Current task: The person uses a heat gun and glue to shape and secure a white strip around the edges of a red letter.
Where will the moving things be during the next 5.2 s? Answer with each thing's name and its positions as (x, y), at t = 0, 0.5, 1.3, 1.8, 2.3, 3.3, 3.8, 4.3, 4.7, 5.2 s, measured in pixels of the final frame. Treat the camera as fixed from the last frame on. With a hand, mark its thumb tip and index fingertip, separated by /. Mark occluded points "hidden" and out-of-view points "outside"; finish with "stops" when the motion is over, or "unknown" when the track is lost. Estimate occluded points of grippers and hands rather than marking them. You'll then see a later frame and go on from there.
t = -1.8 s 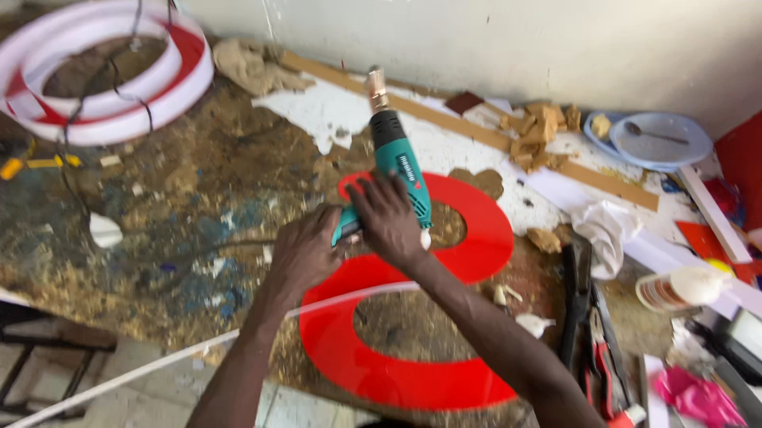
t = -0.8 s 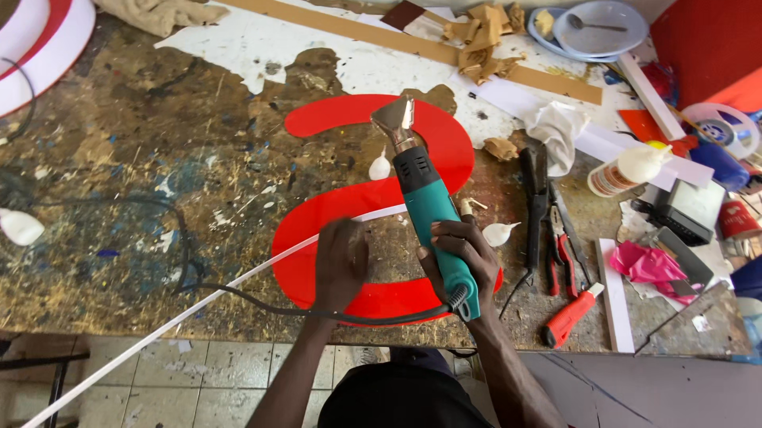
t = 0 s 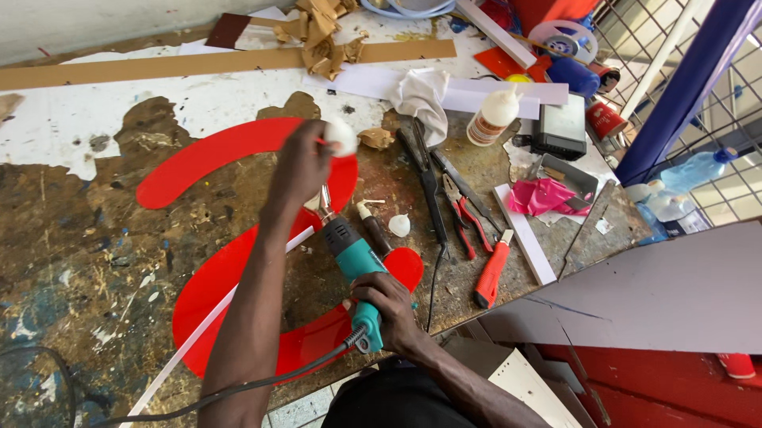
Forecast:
teal heat gun: (355, 258) (359, 266) (326, 281) (315, 298) (295, 301) (296, 311) (305, 310) (296, 299) (305, 294) (295, 306)
red letter S: (298, 222) (298, 222) (254, 234) (213, 195) stops
long white strip: (214, 315) (214, 315) (214, 315) (214, 315) (214, 315) (214, 315) (214, 315) (214, 315) (214, 315) (112, 364)
small white glue bottle: (339, 138) (377, 169) stops
small brown spray bottle: (374, 232) (374, 232) (374, 232) (374, 232) (374, 232) (313, 185) (399, 222) (400, 236) stops
left hand: (333, 147)/(332, 135) (391, 198)/(388, 171) (329, 344)/(319, 315) (236, 292)/(219, 284) (208, 325)/(205, 316) (343, 342)/(314, 320) (344, 350)/(323, 328) (356, 339)/(335, 291) (199, 328)/(177, 312) (133, 325)/(129, 334)
right hand: (347, 304)/(350, 298) (347, 308)/(351, 303) (329, 317)/(336, 315) (323, 331)/(327, 331) (305, 339)/(308, 337) (325, 196)/(314, 179) (398, 247)/(399, 223) (336, 355)/(320, 299) (321, 348)/(308, 325) (311, 337)/(312, 327)

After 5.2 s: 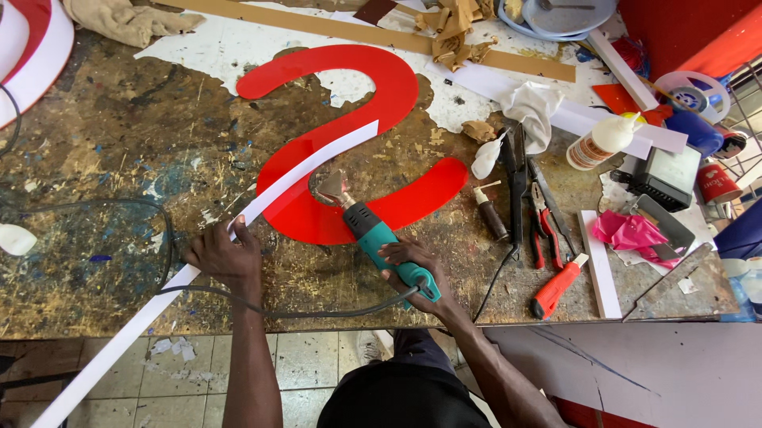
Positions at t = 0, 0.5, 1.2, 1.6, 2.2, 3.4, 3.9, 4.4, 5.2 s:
teal heat gun: (377, 241) (369, 240) (367, 238) (367, 242) (367, 233) (373, 226) (375, 219) (372, 229) (378, 221)
long white strip: (232, 227) (223, 220) (208, 221) (208, 215) (218, 201) (230, 215) (234, 214) (223, 226) (225, 226)
left hand: (240, 214)/(231, 223) (243, 216)/(235, 223) (241, 215)/(233, 219) (251, 221)/(246, 209) (254, 220)/(249, 205) stops
right hand: (382, 273)/(386, 265) (375, 271)/(377, 263) (370, 269)/(374, 263) (369, 272)/(373, 264) (369, 273)/(374, 262) (370, 260)/(373, 257) (373, 262)/(375, 259) (373, 264)/(373, 261) (373, 253)/(376, 251)

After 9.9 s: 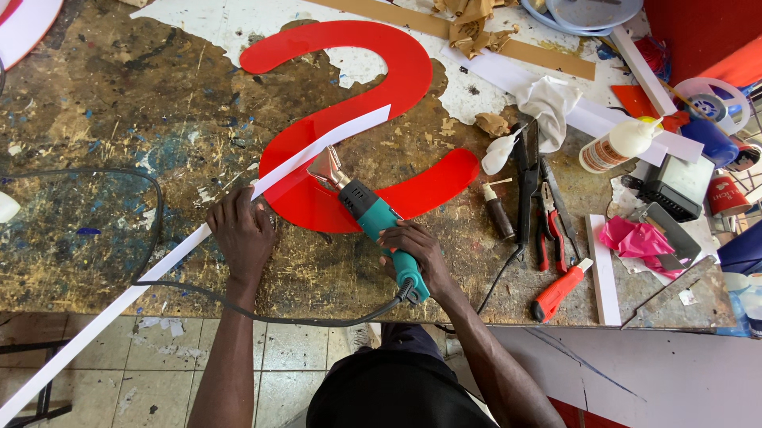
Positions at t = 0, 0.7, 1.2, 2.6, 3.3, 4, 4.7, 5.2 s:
teal heat gun: (377, 219) (395, 210) (380, 217) (379, 216) (387, 215) (389, 217) (392, 210) (398, 210)
red letter S: (336, 115) (336, 115) (336, 115) (336, 115) (336, 115) (336, 115) (355, 109) (350, 111)
long white strip: (232, 207) (226, 207) (226, 211) (231, 215) (248, 197) stops
left hand: (255, 205)/(252, 187) (239, 192)/(233, 191) (243, 194)/(239, 194) (241, 199)/(236, 193) (334, 198)/(312, 178) (325, 199)/(308, 183) (322, 198)/(313, 188) (318, 199)/(312, 191)
right hand: (380, 255)/(380, 246) (388, 248)/(392, 243) (378, 255)/(381, 250) (376, 254)/(380, 248) (385, 249)/(389, 245) (385, 251)/(389, 246) (390, 248)/(396, 243) (391, 248)/(397, 248)

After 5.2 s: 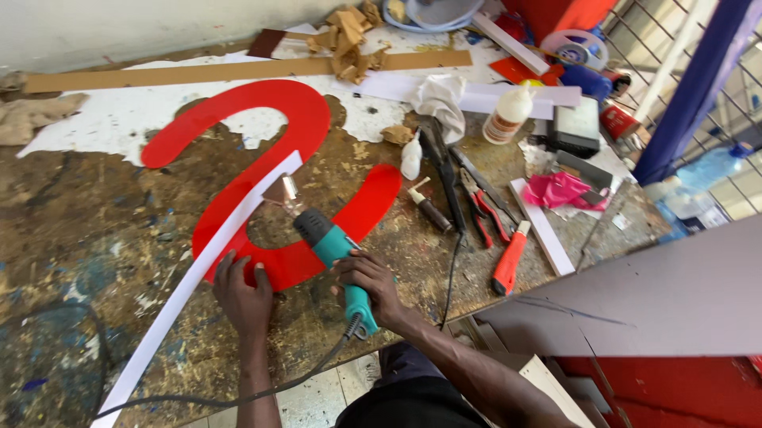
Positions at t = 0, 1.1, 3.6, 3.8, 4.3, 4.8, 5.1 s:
teal heat gun: (332, 246) (365, 203) (369, 170) stops
dark red plastic offcut with paper backing: (282, 44) (282, 44) outside (258, 6) (291, 206) (254, 222) (253, 226)
left hand: (256, 264)/(248, 258) (260, 268)/(251, 260) (255, 213)/(234, 213) (258, 234)/(239, 233) (284, 288)/(280, 275) (268, 299)/(262, 284) (275, 304)/(275, 293)
right hand: (330, 287)/(336, 284) (347, 248)/(353, 240) outside outside (299, 215)/(301, 205) (254, 257)/(255, 249) (333, 257)/(303, 229)

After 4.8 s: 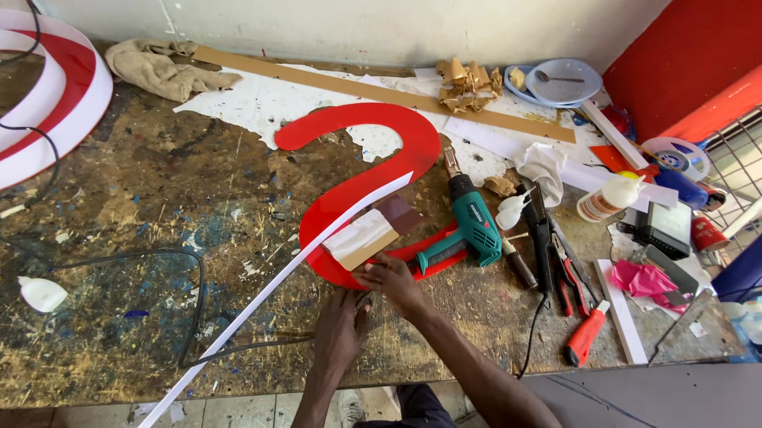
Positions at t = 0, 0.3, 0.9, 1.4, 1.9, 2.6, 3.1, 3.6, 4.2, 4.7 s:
teal heat gun: (474, 218) (474, 218) (465, 259) (422, 295) (421, 297) (419, 299) (414, 302) (407, 307) (409, 305) (422, 297)
long white strip: (268, 289) (268, 289) (270, 285) (257, 302) stops
dark red plastic offcut with paper backing: (371, 233) (370, 237) (370, 237) (370, 237) (368, 243) (334, 266) (328, 265) (325, 271) (325, 271) (330, 262)
left hand: (365, 307)/(362, 291) (373, 313)/(373, 303) (304, 271)/(286, 249) (352, 285)/(349, 269) (357, 286)/(354, 267) (336, 308)/(313, 290) (329, 307)/(318, 285) (273, 285)/(260, 270) (273, 283)/(264, 268) (370, 306)/(369, 272)
right hand: (367, 265)/(362, 257) (428, 285)/(410, 252) (451, 282)/(462, 287) (425, 326)/(432, 316) (423, 331)/(429, 322) (416, 337)/(421, 324) (418, 340)/(419, 330) (418, 341)/(418, 323) (419, 337)/(418, 332) (423, 331)/(423, 331)

